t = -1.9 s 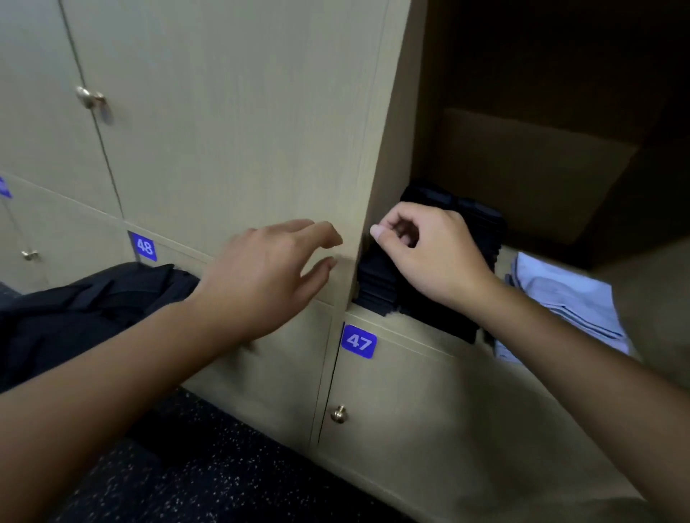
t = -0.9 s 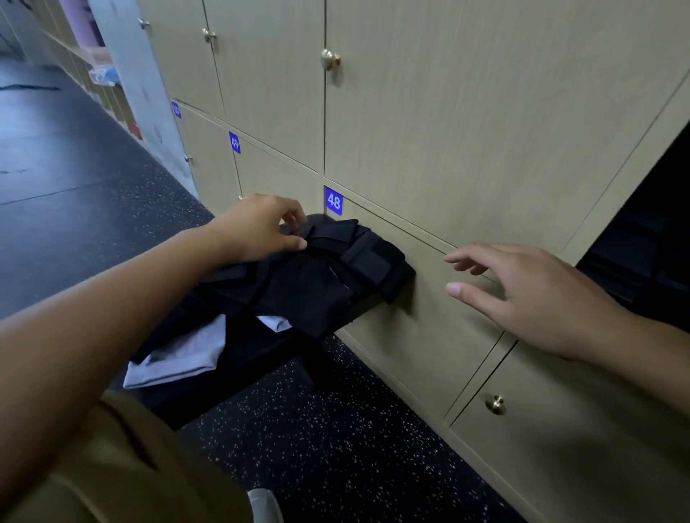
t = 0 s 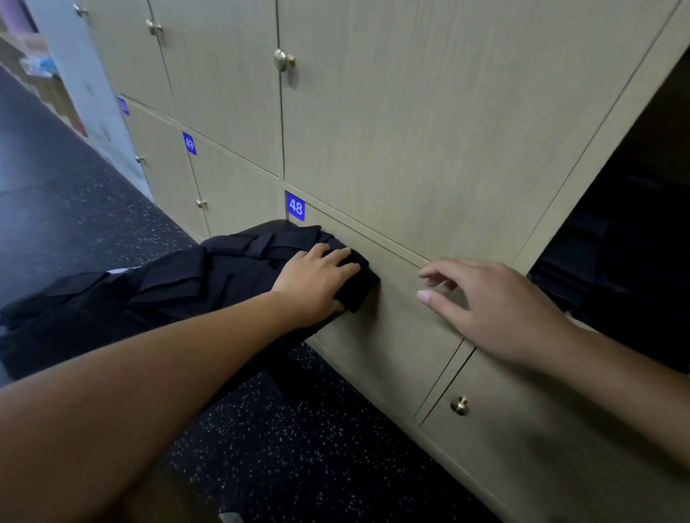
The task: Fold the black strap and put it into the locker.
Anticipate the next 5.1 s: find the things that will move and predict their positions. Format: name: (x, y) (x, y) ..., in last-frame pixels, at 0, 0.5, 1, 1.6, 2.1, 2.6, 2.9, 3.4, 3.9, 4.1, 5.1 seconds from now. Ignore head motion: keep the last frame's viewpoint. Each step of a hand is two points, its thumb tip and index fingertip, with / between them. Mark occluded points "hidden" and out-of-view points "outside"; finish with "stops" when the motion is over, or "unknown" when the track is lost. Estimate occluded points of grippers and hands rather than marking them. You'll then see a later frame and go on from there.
folded black strap: (351, 276) (381, 247) (504, 247) (588, 246) (574, 276) (648, 255) outside outside outside outside outside
folded black strap: (289, 242) (289, 242) (289, 242) (298, 243) (304, 244) (308, 222) (373, 223) (578, 276) outside outside outside
left hand: (345, 302)/(358, 260) (370, 244)/(368, 243) (461, 220)/(474, 211) (394, 228)/(386, 210) (309, 266)/(296, 231) (306, 219)/(305, 225) (362, 200)/(347, 217) (554, 242)/(516, 268) outside/(632, 289) outside/(665, 297) outside/(680, 307)
right hand: (420, 291)/(417, 275) (449, 278)/(447, 281) (519, 244)/(476, 255) (632, 249)/(604, 235) (620, 255)/(574, 259) (678, 233)/(655, 236) outside outside outside outside outside

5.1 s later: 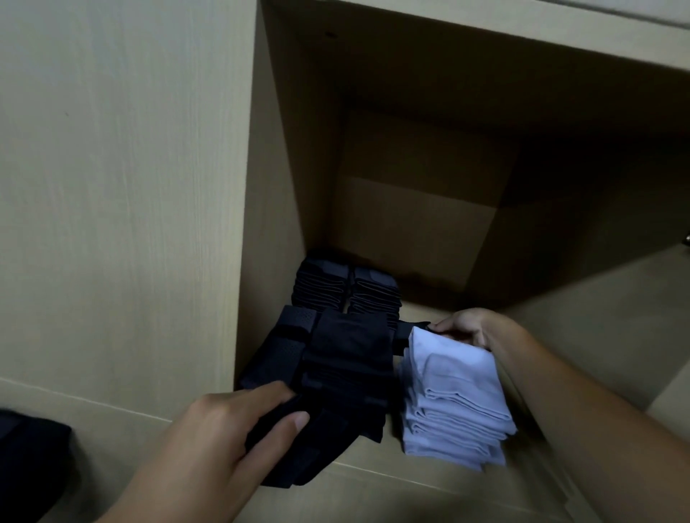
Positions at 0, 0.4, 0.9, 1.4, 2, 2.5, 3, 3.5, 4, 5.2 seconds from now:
folded black strap: (304, 440) (298, 440) (296, 435) (303, 399) (321, 359) (404, 287) (437, 310) (421, 321) (415, 323) hidden
left hand: (305, 424)/(293, 446) (299, 419)/(286, 436) (299, 383)/(291, 405) (278, 351)/(304, 361) (302, 358)/(302, 370) (321, 375)/(324, 380) (364, 395)/(363, 366) (355, 401)/(346, 376) (352, 407)/(346, 377) (160, 434)/(170, 428)
right hand: (437, 332)/(435, 331) (433, 331)/(436, 332) (416, 279)/(417, 281) (322, 398)/(315, 390) (339, 338)/(335, 332) (430, 280)/(434, 273) (457, 309)/(457, 303) (444, 324)/(442, 324) (436, 332)/(434, 334) (288, 394)/(278, 384)

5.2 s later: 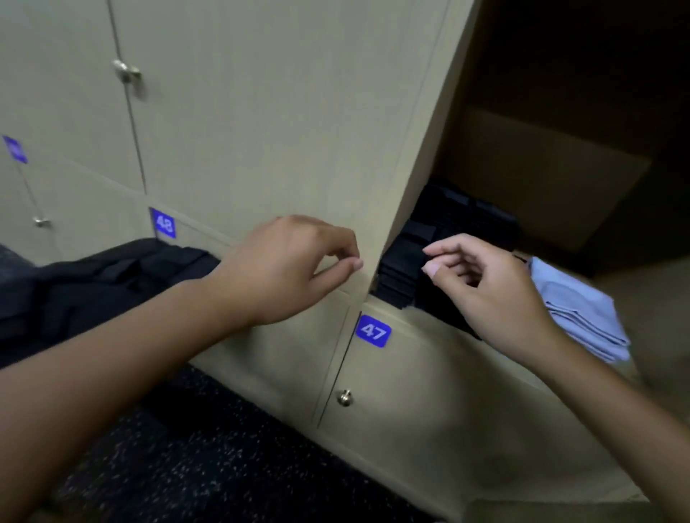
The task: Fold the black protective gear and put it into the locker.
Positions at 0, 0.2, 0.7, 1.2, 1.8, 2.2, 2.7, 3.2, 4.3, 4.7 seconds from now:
folded black strap: (178, 259) (178, 259) (178, 259) (181, 270) (188, 238) (269, 258) (338, 259) (446, 234) (546, 246) (536, 258)
left hand: (359, 257)/(352, 265) (284, 240)/(277, 251) (154, 259)/(148, 256) (196, 291)/(164, 257) (167, 242)/(161, 247) (239, 248)/(253, 241) (311, 295)/(325, 249) (384, 271)/(390, 247) (437, 290)/(442, 269) (429, 301)/(438, 279)
right hand: (429, 268)/(423, 258) (385, 289)/(375, 273) (300, 321)/(290, 293) (286, 332)/(277, 308) (280, 319)/(276, 305) (317, 239)/(293, 262) (371, 259)/(358, 255) (491, 232)/(480, 223) (571, 247)/(572, 243) (562, 264)/(561, 258)

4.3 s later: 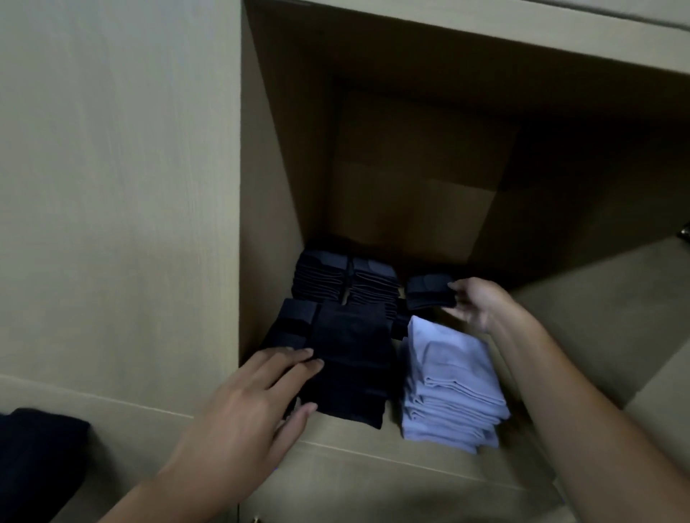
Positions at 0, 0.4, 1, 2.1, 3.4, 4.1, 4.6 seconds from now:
folded black strap: (430, 291) (426, 301) (415, 307) hidden hidden hidden hidden
left hand: (312, 405)/(319, 369) (309, 416)/(319, 377) (311, 416)/(321, 380) (284, 416)/(298, 372) outside outside outside
right hand: (450, 290)/(449, 288) (448, 304)/(446, 300) (431, 317)/(436, 317) (373, 306)/(382, 291) outside outside outside

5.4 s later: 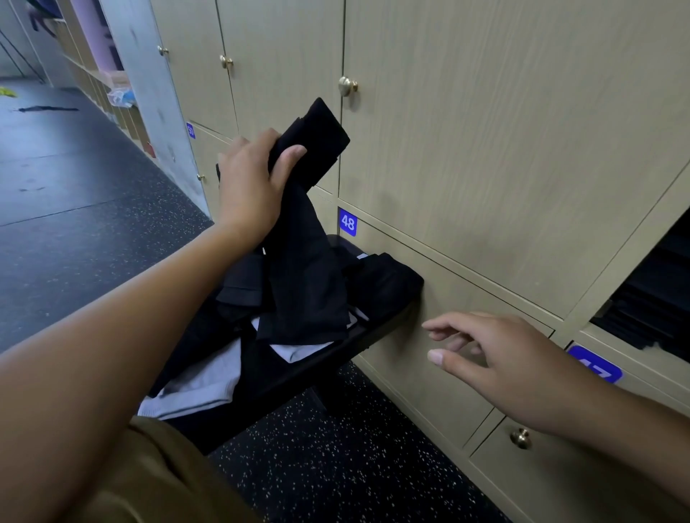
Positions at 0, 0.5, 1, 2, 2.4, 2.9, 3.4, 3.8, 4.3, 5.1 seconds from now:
folded black strap: (310, 142) (357, 130) (313, 141) (256, 183) (312, 205) (391, 361) (479, 504) outside outside (573, 391)
folded black strap: hidden hidden hidden hidden hidden hidden hidden hidden outside (478, 467)
black fabric protective sleeve: (302, 270) (363, 275) (359, 282) (325, 267) (345, 287) stops
left hand: (295, 140)/(280, 161) (337, 131)/(331, 168) (289, 131)/(296, 169) (244, 187)/(247, 187) (297, 212)/(294, 215) (375, 361)/(378, 341) (436, 518)/(441, 441) outside/(384, 502) outside (476, 469)/(462, 453)
right hand: (432, 351)/(419, 326) (348, 272)/(359, 273) (367, 240)/(396, 280) (297, 272)/(300, 255) (349, 294)/(349, 280) (443, 380)/(417, 417) (480, 490)/(477, 489) outside outside (595, 380)/(584, 390)

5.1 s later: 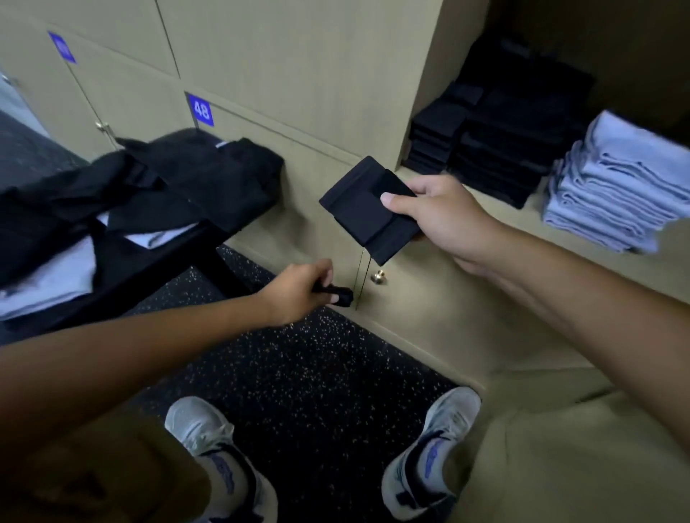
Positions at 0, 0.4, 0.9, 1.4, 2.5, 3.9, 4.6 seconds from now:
folded black strap: (372, 209) (424, 144) (517, 131) (608, 71) (617, 108) hidden (606, 118)
folded black strap: (334, 294) (344, 213) (441, 105) (496, 66) (524, 64) (545, 47) (662, 86)
left hand: (334, 297)/(320, 287) (360, 159)/(333, 207) (494, 44)/(441, 113) (516, 45)/(515, 34) (521, 48)/(523, 17) (538, 26)/(525, 11) (536, 98)/(533, 101)
right hand: (384, 196)/(383, 209) (449, 119)/(432, 147) (533, 90)/(505, 102) (638, 50)/(603, 82) (629, 126)/(640, 115) (580, 51)/(587, 56) outside/(686, 78)

